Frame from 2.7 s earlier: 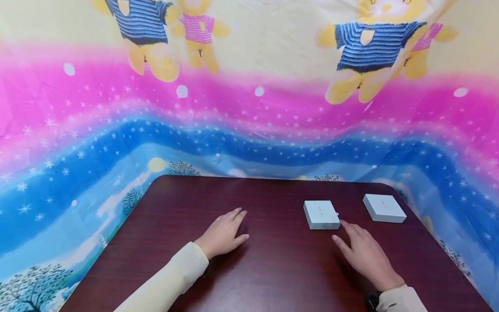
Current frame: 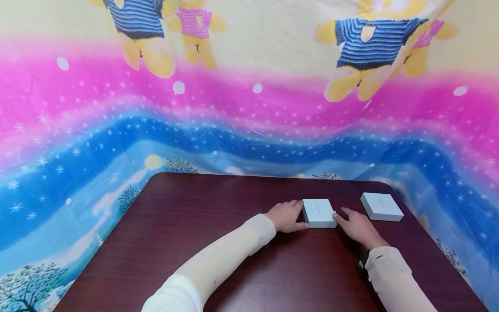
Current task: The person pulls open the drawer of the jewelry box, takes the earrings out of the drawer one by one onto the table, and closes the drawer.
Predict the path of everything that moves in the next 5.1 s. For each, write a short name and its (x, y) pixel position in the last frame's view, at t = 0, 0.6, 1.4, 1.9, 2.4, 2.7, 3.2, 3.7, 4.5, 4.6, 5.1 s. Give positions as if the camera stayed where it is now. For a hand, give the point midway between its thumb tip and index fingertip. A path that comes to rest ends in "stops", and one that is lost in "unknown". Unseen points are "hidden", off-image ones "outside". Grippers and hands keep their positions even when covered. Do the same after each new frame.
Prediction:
pale mint jewelry box with sliding drawer: (319, 212) (319, 212) (320, 212) (320, 213) (319, 214) (318, 215) (315, 218) (311, 219) (305, 221) (303, 221) (299, 223)
left hand: (308, 214) (312, 212) (315, 211) (315, 212) (314, 213) (313, 215) (310, 217) (306, 219) (299, 221) (297, 222) (294, 224)

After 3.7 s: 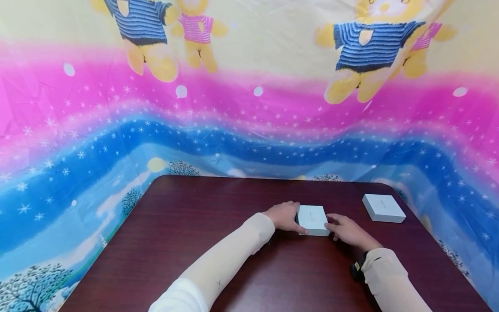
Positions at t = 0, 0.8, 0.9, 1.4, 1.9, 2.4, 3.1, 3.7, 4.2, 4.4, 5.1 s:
pale mint jewelry box with sliding drawer: (313, 220) (306, 222) (304, 222) (300, 224) (296, 226) (292, 226) (287, 229) (283, 230) (279, 232) (277, 233) (267, 235)
left hand: (307, 220) (300, 223) (299, 223) (295, 225) (291, 226) (286, 228) (282, 228) (277, 230) (273, 232) (271, 232) (261, 235)
right hand: (329, 221) (321, 224) (320, 224) (315, 226) (311, 228) (307, 230) (302, 232) (297, 233) (293, 236) (291, 236) (282, 239)

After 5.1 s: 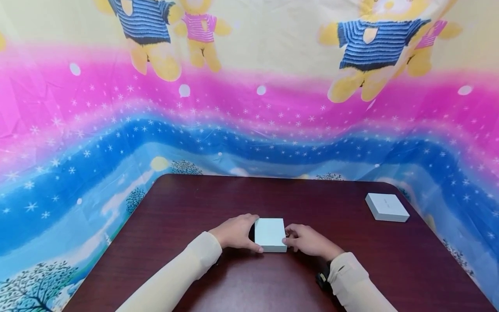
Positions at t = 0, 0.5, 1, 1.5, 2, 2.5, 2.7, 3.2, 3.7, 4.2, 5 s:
pale mint jewelry box with sliding drawer: (271, 234) (265, 235) (260, 237) (257, 239) (253, 242) (250, 244) (248, 245) (244, 246) (238, 248) (235, 249) (228, 252)
left hand: (264, 233) (259, 235) (254, 237) (250, 238) (247, 240) (244, 243) (242, 245) (238, 247) (233, 249) (229, 249) (225, 250)
right hand: (285, 238) (280, 240) (275, 243) (271, 244) (268, 247) (265, 249) (263, 251) (260, 254) (255, 255) (251, 257) (246, 260)

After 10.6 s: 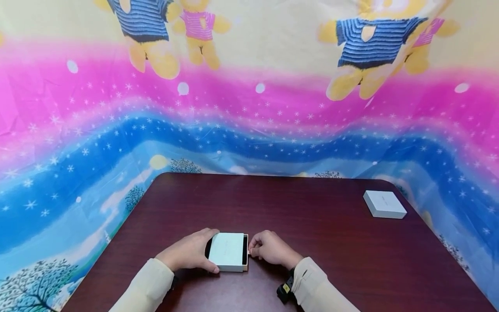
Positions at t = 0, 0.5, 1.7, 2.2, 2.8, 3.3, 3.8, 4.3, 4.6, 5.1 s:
right hand: (253, 254) (255, 254) (262, 255) (265, 255) (267, 255) (271, 255) (273, 256) (274, 256) (274, 256) (276, 252)

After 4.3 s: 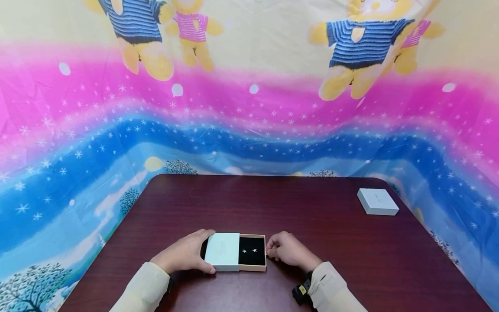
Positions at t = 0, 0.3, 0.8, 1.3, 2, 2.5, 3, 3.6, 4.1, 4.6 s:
right hand: (270, 255) (270, 255) (272, 250) (269, 242) (261, 243) (256, 247) (254, 250) (253, 255) stops

